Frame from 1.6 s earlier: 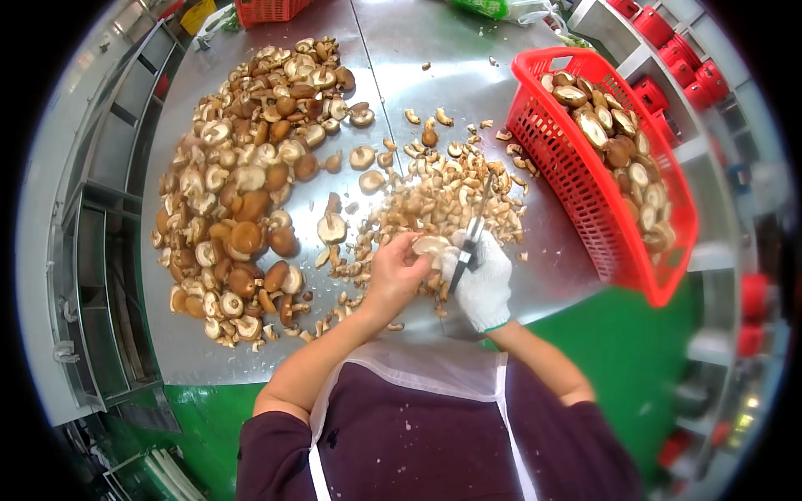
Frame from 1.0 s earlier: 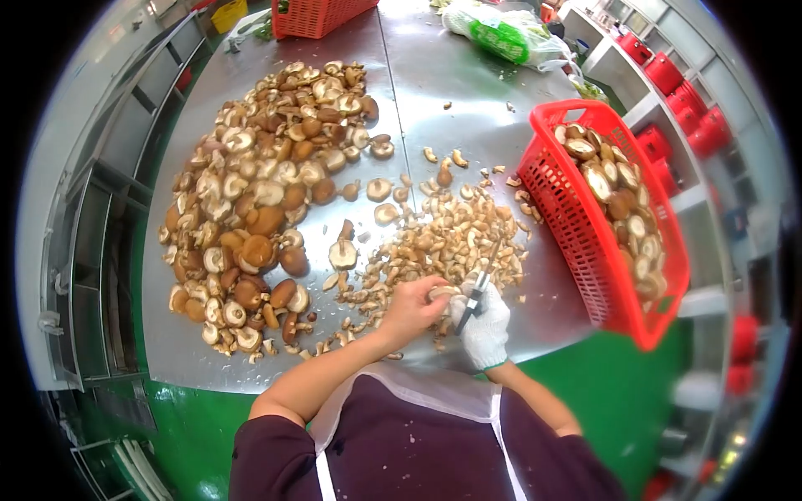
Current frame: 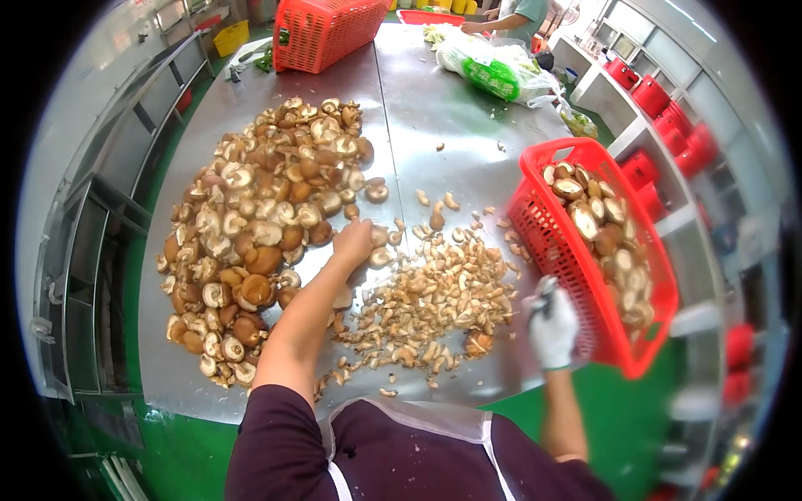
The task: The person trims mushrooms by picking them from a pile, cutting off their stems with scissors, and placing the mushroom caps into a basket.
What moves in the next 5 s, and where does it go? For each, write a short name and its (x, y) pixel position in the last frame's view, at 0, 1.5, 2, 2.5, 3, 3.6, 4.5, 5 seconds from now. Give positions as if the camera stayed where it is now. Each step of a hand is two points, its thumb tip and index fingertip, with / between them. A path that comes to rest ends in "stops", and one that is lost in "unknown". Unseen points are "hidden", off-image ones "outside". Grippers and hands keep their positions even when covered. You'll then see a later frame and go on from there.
black-handled scissors: (545, 296) (422, 368) (446, 371) (443, 361) (438, 335) (438, 333) (482, 368) (481, 362)
small shiitake mushroom: (377, 235) (398, 351) (369, 288) (376, 304) (385, 324) (390, 327) (599, 203) hidden
small pale shiitake mushroom: (380, 257) (380, 257) (380, 257) (391, 268) (397, 293) (397, 304) (601, 226) hidden
left hand: (369, 236)/(367, 230) (386, 355)/(400, 345) (371, 258)/(374, 271) (388, 261)/(380, 261) (391, 301)/(397, 285) (394, 308)/(405, 295) (591, 178)/(594, 200) (319, 259)/(320, 253)
right hand: (538, 295)/(543, 289) (426, 383)/(442, 381) (434, 381)/(450, 383) (437, 375)/(449, 374) (446, 352)/(457, 347) (440, 350)/(456, 348) (472, 363)/(479, 363) (466, 365)/(471, 362)

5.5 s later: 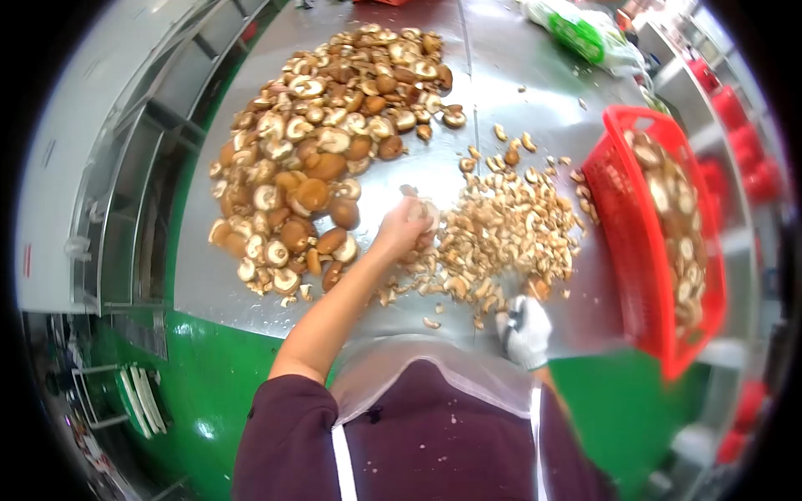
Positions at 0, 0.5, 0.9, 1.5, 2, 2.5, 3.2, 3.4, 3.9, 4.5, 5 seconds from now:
black-handled scissors: (514, 313) (489, 279) (486, 281) (531, 318) (531, 319) (527, 310) (481, 270) (486, 275) (488, 281) (519, 267) (541, 248)
shiitake mushroom with white underside: (425, 215) (445, 238) (456, 242) (508, 241) hidden hidden hidden hidden hidden hidden hidden
dark brown shiitake mushroom: (345, 213) (345, 213) (345, 213) (345, 213) (345, 213) (373, 218) (431, 230) (444, 239) (455, 254) (459, 257) (463, 257)
left hand: (427, 221)/(426, 209) (448, 250)/(456, 227) (454, 255)/(460, 232) (510, 234)/(516, 231) (525, 227)/(529, 219) (353, 228)/(341, 200) (425, 251)/(436, 208) (439, 264)/(453, 220) (448, 270)/(464, 229) (458, 267)/(466, 237) (449, 281)/(468, 235)
right hand: (504, 313)/(514, 309) (491, 299)/(505, 296) (489, 302)/(503, 301) (518, 312)/(523, 315) (524, 310)/(528, 313) (540, 297)/(536, 297) (485, 290)/(499, 280) (491, 294)/(505, 284) (491, 302)/(507, 300) (494, 265)/(508, 254) (536, 258)/(550, 249)

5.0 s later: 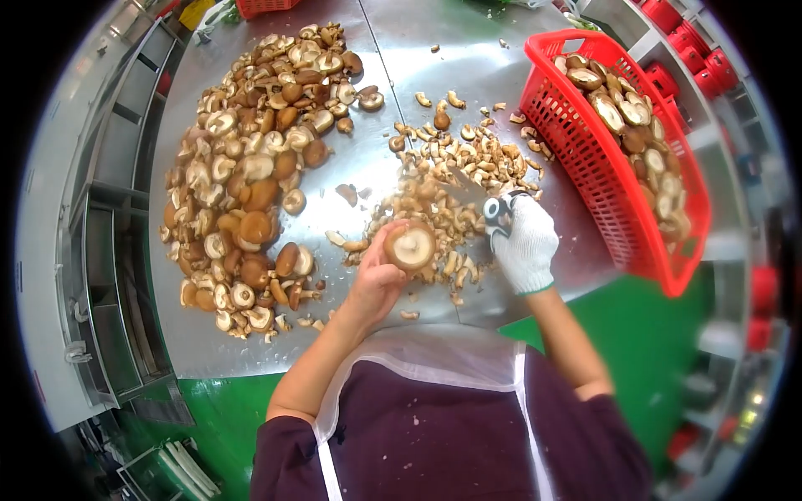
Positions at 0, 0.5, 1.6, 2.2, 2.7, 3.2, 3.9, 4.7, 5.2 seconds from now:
black-handled scissors: (493, 208) (430, 236) (553, 265) (548, 266) (543, 261) (470, 269) (448, 258) (505, 240) (521, 281)
dark brown shiitake mushroom: (410, 245) (419, 255) (578, 157) hidden hidden hidden hidden hidden hidden
brown shiitake mushroom: (287, 259) (287, 259) (287, 259) (287, 259) (297, 243) (338, 225) (391, 252) (374, 248) (641, 130)
left hand: (402, 275)/(409, 220) (434, 285)/(428, 218) (569, 134)/(573, 141) (394, 268)/(396, 259) (286, 236)/(287, 227) (328, 216)/(340, 209) (370, 226)/(404, 249) (361, 227)/(376, 232) (627, 114)/(619, 111)
right hand: (491, 220)/(502, 206) (435, 248)/(443, 231) (530, 264)/(536, 262) (530, 266)/(534, 262) (524, 261)/(530, 258) (462, 280)/(472, 265) (480, 255)/(481, 240) (488, 254)/(501, 255) (502, 283)/(508, 282)

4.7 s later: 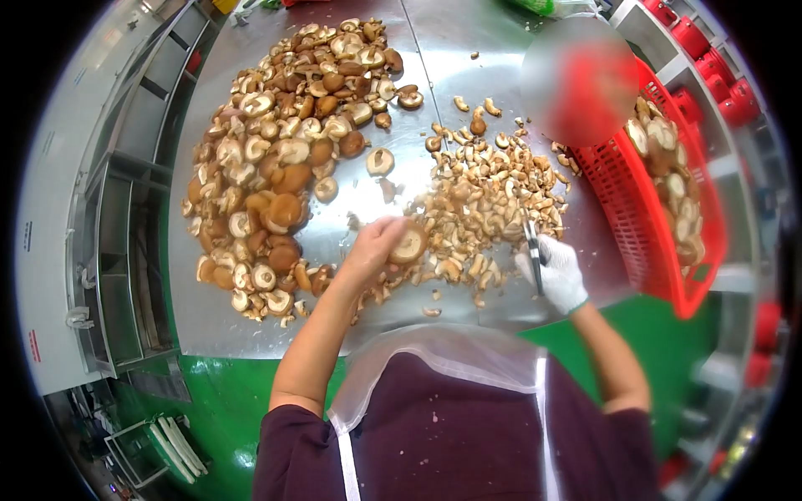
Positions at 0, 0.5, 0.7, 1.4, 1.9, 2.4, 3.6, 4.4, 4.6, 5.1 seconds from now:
black-handled scissors: (534, 247) (542, 290) (542, 292) (538, 285) (493, 234) (489, 248) (513, 291) (481, 272) stops
brown shiitake mushroom: (406, 242) (668, 155) hidden hidden hidden hidden hidden hidden hidden hidden
cream-colored shiitake mushroom: (380, 162) (380, 162) (380, 162) (392, 159) (446, 192) (460, 206) hidden hidden hidden hidden
small round shiitake mushroom: (326, 189) (326, 189) (326, 189) (326, 189) (326, 189) (326, 189) (333, 185) (430, 236) (440, 244) (439, 245)
left hand: (397, 220)/(409, 227) (657, 139)/(649, 135) (596, 146)/(590, 129) (395, 164)/(383, 150) (444, 200)/(454, 182) (452, 214)/(461, 193) (337, 182)/(324, 176) (414, 226)/(431, 216) (421, 231)/(440, 221) (424, 230)/(445, 224)
right hand: (517, 258)/(528, 261) (523, 290)/(529, 289) (539, 284)/(531, 287) (522, 282)/(524, 282) (497, 256)/(510, 247) (492, 270)/(507, 271) (500, 292)/(507, 286) (488, 289)/(499, 278) (486, 290)/(497, 280) (486, 289)/(498, 286)

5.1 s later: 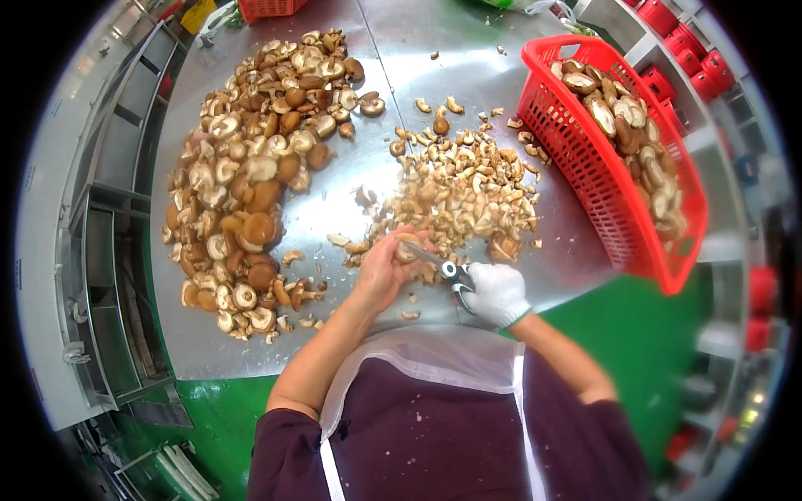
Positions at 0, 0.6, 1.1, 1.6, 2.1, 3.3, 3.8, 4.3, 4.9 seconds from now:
black-handled scissors: (449, 269) (501, 295) (494, 289) (446, 265) (444, 257) (498, 289) (501, 286) (500, 282) (446, 270)
small round shiitake mushroom: (407, 248) (609, 64) hidden hidden hidden hidden hidden hidden hidden
large brown shiitake mushroom: (258, 228) (258, 228) (249, 229) (343, 224) (380, 229) (611, 61) hidden hidden hidden
small white shiitake mushroom: hidden hidden hidden (298, 236) (298, 236) (298, 236) (298, 236) (317, 230) (394, 234)
left hand: (392, 235)/(413, 227) (561, 105)/(554, 82) (264, 237)/(265, 219) (315, 206)/(345, 191) (355, 212)/(382, 197) (548, 41)/(570, 69) (357, 253)/(362, 244) (326, 234)/(311, 220) (392, 242)/(390, 218)
right hand: (461, 287)/(474, 283) (484, 294)/(489, 291) (477, 290)/(483, 286) (451, 282)/(462, 267) (456, 278)/(464, 264) (484, 290)/(493, 289) (486, 289)/(490, 284) (483, 285)/(488, 279) (453, 287)/(467, 279)

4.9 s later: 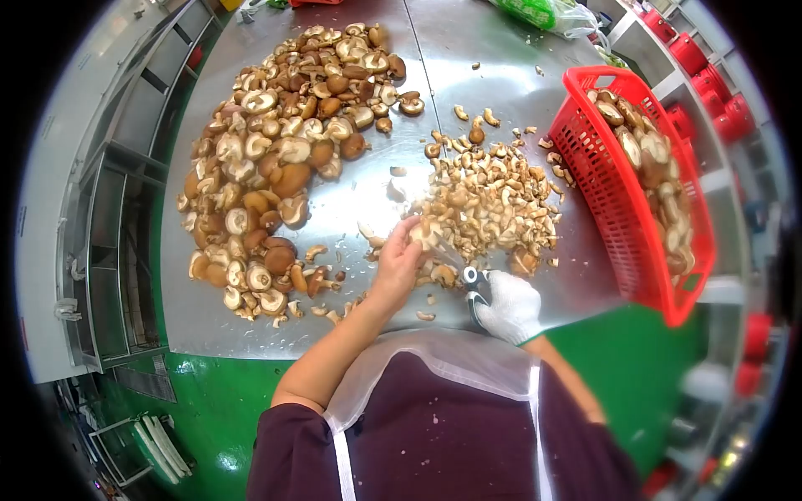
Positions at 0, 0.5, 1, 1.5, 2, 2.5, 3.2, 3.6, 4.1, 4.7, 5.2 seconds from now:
black-handled scissors: (470, 276) (463, 272) (472, 279) (516, 298) (519, 294) (507, 290) (474, 265) (472, 271) (465, 280) (464, 237) (517, 202)
small white shiitake mushroom: (425, 233) (425, 234) (433, 237) (623, 107) hidden hidden hidden hidden hidden hidden hidden
reddish-brown shiitake mushroom: (278, 259) (278, 259) (278, 259) (278, 259) (278, 259) (290, 248) (412, 237) (424, 257) (414, 270) (439, 238) (432, 259)
tan shiitake mushroom with stem: (292, 210) (292, 210) (292, 210) (292, 210) (292, 210) (309, 200) (343, 193) stops
left hand: (422, 241)/(421, 217) (429, 250)/(415, 216) (426, 248)/(419, 220) (598, 108)/(595, 107) (354, 249)/(354, 230) (312, 227)/(288, 206) (395, 211)/(416, 206) (406, 212)/(433, 223) (394, 214)/(432, 234) (431, 251)/(431, 214) (421, 269)/(435, 230)
right hand: (475, 293)/(489, 287) (469, 292)/(485, 290) (468, 299)/(484, 300) (501, 298)/(507, 296) (504, 297)/(505, 293) (491, 293)/(497, 288) (488, 281)/(495, 265) (492, 284)/(502, 269) (484, 291)/(498, 285) (443, 260)/(455, 262) (494, 227)/(488, 231)

